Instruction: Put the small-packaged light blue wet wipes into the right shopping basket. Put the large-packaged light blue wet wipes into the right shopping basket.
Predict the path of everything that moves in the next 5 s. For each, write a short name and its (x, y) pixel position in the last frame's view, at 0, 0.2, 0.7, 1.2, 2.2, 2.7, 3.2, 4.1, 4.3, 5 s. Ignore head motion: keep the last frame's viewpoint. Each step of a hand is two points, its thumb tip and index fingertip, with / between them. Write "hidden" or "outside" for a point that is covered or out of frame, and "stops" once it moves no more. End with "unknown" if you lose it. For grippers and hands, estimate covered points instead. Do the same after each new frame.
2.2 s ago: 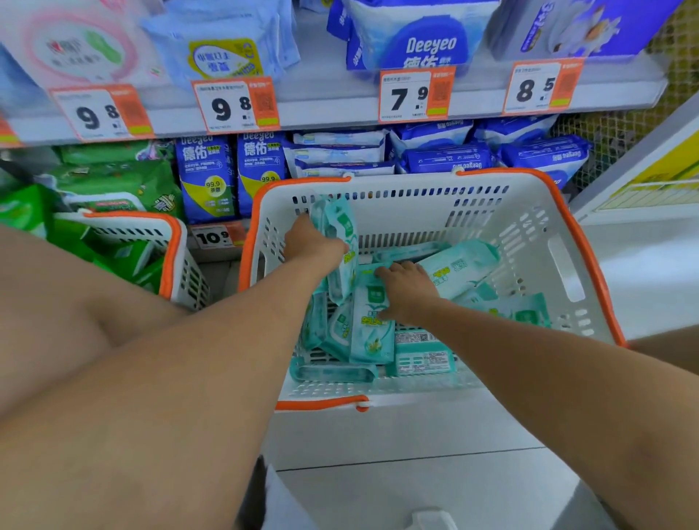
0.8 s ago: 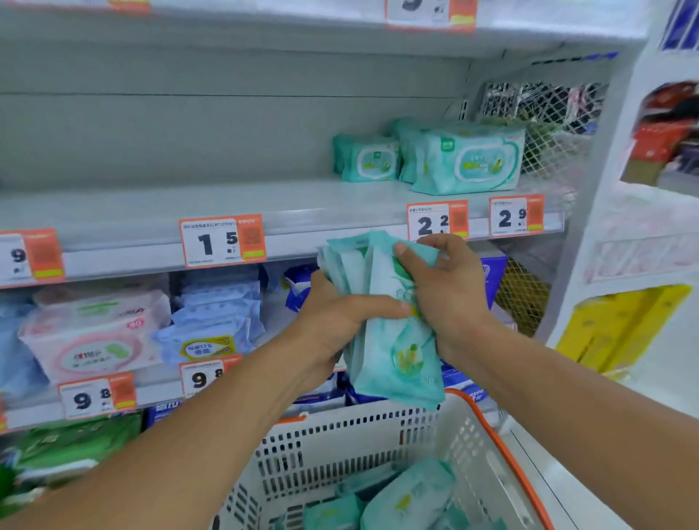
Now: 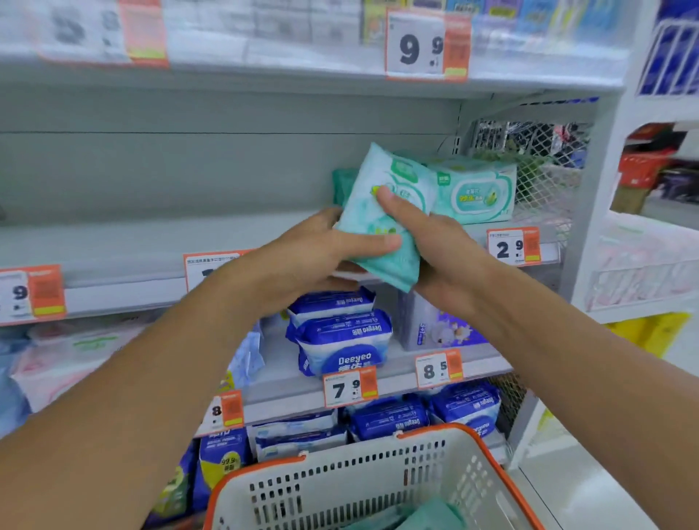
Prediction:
bunch of slim light blue wipe packs: (384, 216) (357, 181) (315, 172) (318, 175) (311, 175) (310, 176) (318, 175) stops
large light blue wipe pack: (433, 517) (433, 517) (433, 517) (433, 517) (433, 517) (433, 517) (433, 517) (433, 517) outside (459, 429)
left hand: (404, 241)/(395, 229) (360, 205)/(355, 190) (302, 228)/(299, 249) (304, 229)/(301, 243) (304, 227)/(299, 243) (306, 226)/(301, 241) (319, 264)/(317, 261) outside outside (414, 424)/(403, 401)
right hand: (373, 196)/(357, 203) (339, 171)/(332, 174) (299, 177)/(324, 157) (304, 190)/(314, 173) (323, 195)/(288, 137) (317, 193)/(285, 147) (415, 254)/(410, 266) outside/(412, 503) outside/(416, 516) (504, 410)/(482, 372)

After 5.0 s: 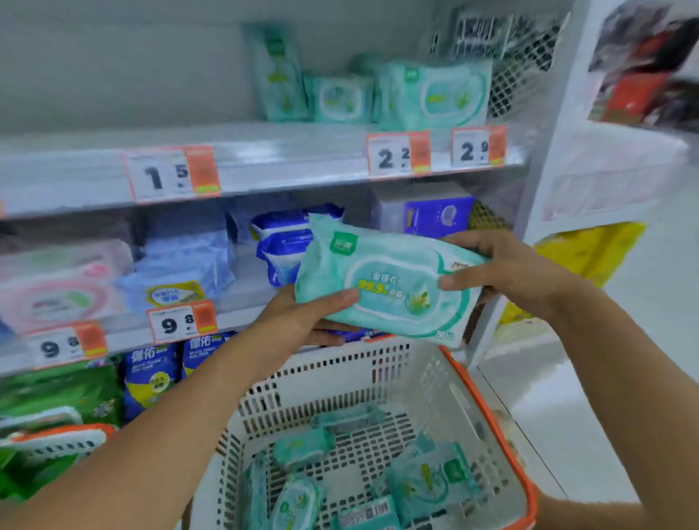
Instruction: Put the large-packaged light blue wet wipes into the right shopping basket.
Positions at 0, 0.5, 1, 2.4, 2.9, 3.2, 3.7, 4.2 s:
large light blue wipe pack: (388, 284) (479, 18) (454, 88) hidden hidden hidden hidden hidden
slim light blue wipe pack: (406, 457) hidden hidden (334, 428) (309, 445) (321, 410) (279, 420) (261, 422)
slim light blue wipe pack: (433, 479) (433, 479) (433, 479) (433, 479) (402, 492) (363, 443) (307, 433) (299, 422)
left hand: (358, 297)/(355, 286) (431, 87)/(393, 28) (449, 95)/(405, 120) (345, 454)/(327, 438) (313, 457)/(299, 444) (312, 431)/(318, 422) (307, 417)/(295, 434) (306, 423)/(295, 432)
right hand: (445, 286)/(431, 258) (501, 66)/outside (477, 83)/(472, 53) (351, 440)/(324, 398) (407, 521)/(400, 473) (348, 428)/(358, 461) (368, 424)/(373, 392) (355, 405)/(359, 405)

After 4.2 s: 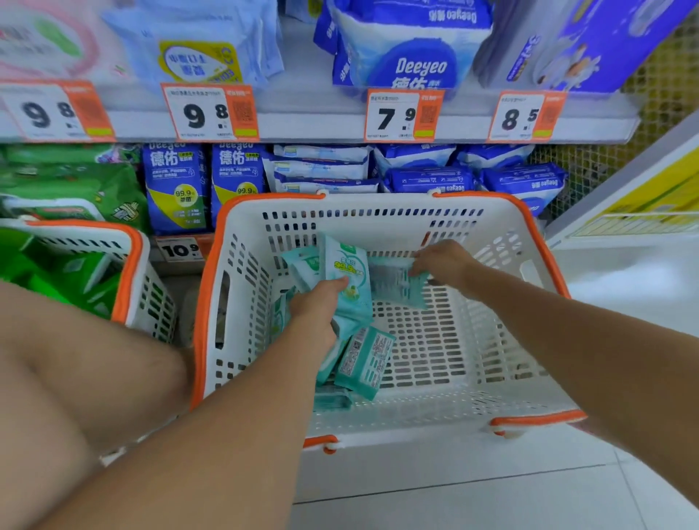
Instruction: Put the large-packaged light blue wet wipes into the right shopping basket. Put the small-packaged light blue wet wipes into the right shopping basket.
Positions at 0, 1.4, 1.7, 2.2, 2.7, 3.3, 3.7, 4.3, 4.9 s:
slim light blue wipe pack: (305, 267) outside outside outside outside outside stops
slim light blue wipe pack: (347, 275) hidden hidden hidden outside outside stops
slim light blue wipe pack: (393, 281) outside outside hidden outside outside stops
small lidded light blue wipe pack: (365, 361) (365, 361) (365, 361) (365, 361) (365, 361) (365, 361) (365, 361) (365, 360) (295, 280)
right hand: (411, 271)/(413, 271) outside unknown

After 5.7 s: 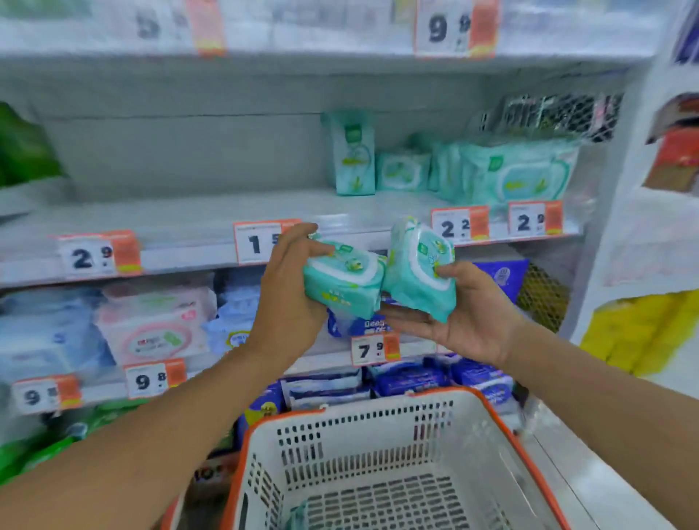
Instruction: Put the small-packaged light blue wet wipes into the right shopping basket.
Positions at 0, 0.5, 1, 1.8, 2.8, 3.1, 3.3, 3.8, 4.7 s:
small lidded light blue wipe pack: (345, 279) (359, 269) (339, 251) (414, 202) (404, 173) (400, 173) (401, 175) hidden hidden
small lidded light blue wipe pack: (421, 269) (428, 230) (425, 230) (432, 226) (411, 177) stops
left hand: (326, 289)/(329, 249) (360, 279)/(363, 272) (363, 270)/(339, 239) (425, 274)/(420, 185) (342, 210)/(332, 222) (343, 214)/(337, 219) (344, 212)/(341, 211) (350, 181)/(339, 161) (346, 152)/(324, 163)
right hand: (432, 277)/(387, 272) (432, 230)/(403, 238) (417, 240)/(410, 231) (434, 275)/(396, 185) (419, 191)/(394, 152) (420, 194)/(392, 155) (401, 176)/(382, 134) (358, 172)/(357, 133) (359, 138)/(373, 136)

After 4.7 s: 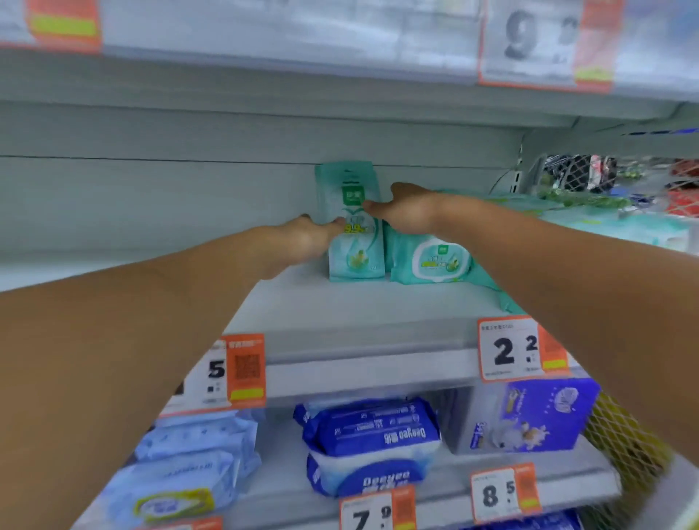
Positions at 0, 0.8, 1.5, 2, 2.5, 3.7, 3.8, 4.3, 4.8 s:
small lidded light blue wipe pack: hidden outside outside outside outside (456, 259) (458, 252) (443, 269) (443, 269)
slim light blue wipe pack: hidden outside outside outside outside (311, 327) (291, 298) (342, 241) (364, 229)
left hand: (345, 215)/(314, 226) outside outside outside outside (361, 288)/(346, 256) (305, 311)/(309, 252) (343, 257)/(321, 214) (304, 299)/(280, 340)
right hand: (365, 197)/(383, 194) outside outside outside outside (465, 306)/(454, 257) (469, 271)/(470, 238) (366, 250)/(349, 218) (369, 233)/(393, 196)

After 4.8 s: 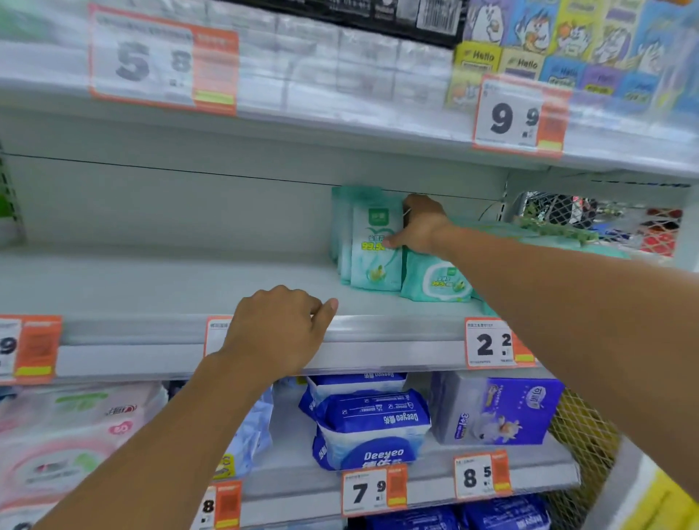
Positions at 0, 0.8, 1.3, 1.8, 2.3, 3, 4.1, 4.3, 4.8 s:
slim light blue wipe pack: (376, 244) hidden hidden hidden (376, 272) hidden hidden hidden hidden
slim light blue wipe pack: outside outside outside outside (378, 512) (365, 249) (364, 253) (364, 254) (375, 266)
left hand: (332, 294)/(310, 326) outside outside outside (385, 506)/(386, 445) (291, 340)/(301, 323) (294, 330)/(308, 300) (293, 332)/(307, 301) (302, 426)/(302, 408)
right hand: (379, 247)/(399, 218) outside outside outside (376, 476)/(373, 458) (380, 256)/(396, 251) (367, 290)/(369, 262) (364, 281)/(367, 257) (356, 409)/(359, 404)

